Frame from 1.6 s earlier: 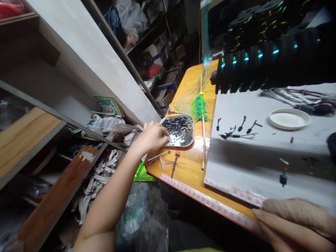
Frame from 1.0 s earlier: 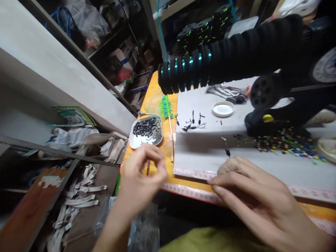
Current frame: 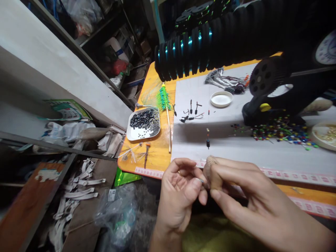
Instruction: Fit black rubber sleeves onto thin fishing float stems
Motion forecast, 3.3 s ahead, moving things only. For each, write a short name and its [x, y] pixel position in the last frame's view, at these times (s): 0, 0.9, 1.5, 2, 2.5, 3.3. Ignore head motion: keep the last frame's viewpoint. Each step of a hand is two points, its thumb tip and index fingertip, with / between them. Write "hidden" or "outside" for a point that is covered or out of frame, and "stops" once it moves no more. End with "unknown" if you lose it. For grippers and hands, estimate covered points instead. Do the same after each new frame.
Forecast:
left hand: [205, 179]/[196, 164] [205, 192]/[213, 186] [195, 208]/[202, 214] [200, 199]/[204, 188] unknown
right hand: [198, 196]/[216, 202] [207, 187]/[209, 199] [219, 172]/[209, 178] unknown

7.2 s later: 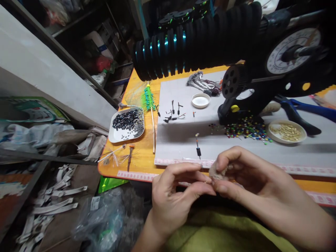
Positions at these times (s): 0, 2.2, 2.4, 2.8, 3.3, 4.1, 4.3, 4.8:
left hand: [210, 187]/[202, 167] [224, 163]/[229, 166] [217, 161]/[217, 170] [211, 160]/[212, 166] [211, 150]/[217, 155] [213, 148]/[213, 156] [215, 146]/[213, 152] [212, 149]/[212, 155]
right hand: [209, 180]/[217, 175] [232, 156]/[252, 140] [232, 181]/[221, 168] [238, 169]/[241, 177] [218, 169]/[206, 159] [225, 156]/[226, 148] [217, 150]/[213, 151] [217, 158]/[216, 169]

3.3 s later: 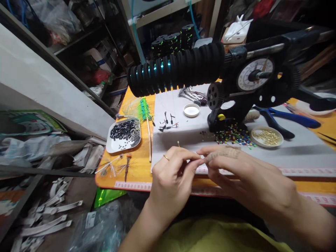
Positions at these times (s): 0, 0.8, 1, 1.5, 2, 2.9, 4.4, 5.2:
black sleeve with thin stem on fishing line: hidden hidden hidden hidden [178, 149] hidden hidden [184, 153]
small brass swivel: hidden hidden hidden hidden hidden [197, 164] [202, 169] [197, 170]
left hand: [200, 158]/[204, 162] [199, 156]/[200, 163] [200, 154]/[199, 160] [199, 157]/[200, 162] [200, 166]/[204, 164] [202, 159]/[193, 166] [202, 173]/[198, 158] [195, 169]/[197, 173]
right hand: [209, 175]/[196, 166] [212, 163]/[210, 155] [203, 157]/[199, 158] [204, 165]/[203, 175] [204, 164]/[201, 166] [203, 161]/[199, 160] [206, 162]/[206, 168] [202, 166]/[200, 173]

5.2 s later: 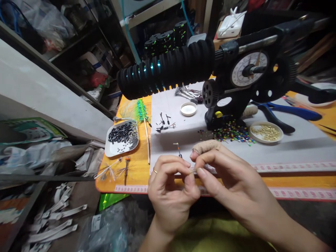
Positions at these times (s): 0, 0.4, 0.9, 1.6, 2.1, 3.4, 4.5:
black sleeve with thin stem on fishing line: [180, 155] [186, 154] [184, 159] [193, 160] [188, 153] [188, 154] [191, 156]
small brass swivel: [194, 172] [197, 176] [195, 176] [199, 180] [199, 171] hidden hidden
left hand: [193, 170]/[194, 175] [197, 171]/[194, 180] [194, 174]/[191, 178] [202, 180]/[192, 179] [199, 169]/[186, 168] [198, 175]/[199, 173] [191, 172]/[194, 175]
right hand: [199, 167]/[197, 175] [195, 170]/[193, 179] [204, 178]/[192, 172] [209, 174]/[199, 179] [204, 174]/[200, 174] [206, 172]/[206, 176] [207, 172]/[208, 176]

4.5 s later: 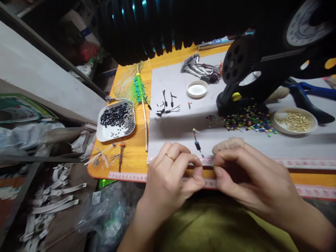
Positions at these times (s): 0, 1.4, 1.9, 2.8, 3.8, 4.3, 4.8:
black ribbed spool roller: [173, 22] hidden [188, 19] [170, 38] stops
black sleeve with thin stem on fishing line: [197, 146] [201, 136] [196, 139] [197, 140] [202, 140] [204, 143] [213, 142]
right hand: [216, 165]/[218, 171] [220, 155]/[221, 165] [221, 156]/[222, 166] [221, 158]/[224, 165] [217, 161]/[220, 165] [223, 160]/[226, 165] [229, 161]/[231, 167]

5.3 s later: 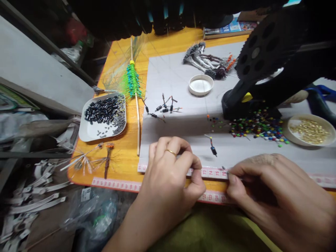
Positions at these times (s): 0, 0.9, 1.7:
black sleeve with thin stem on fishing line: [214, 150] [209, 148] [224, 187]
left hand: [190, 166]/[197, 171] [196, 173]/[202, 179] [274, 220]/[260, 222]
right hand: [229, 176]/[232, 179] [234, 174]/[237, 182] [263, 235]/[245, 227]

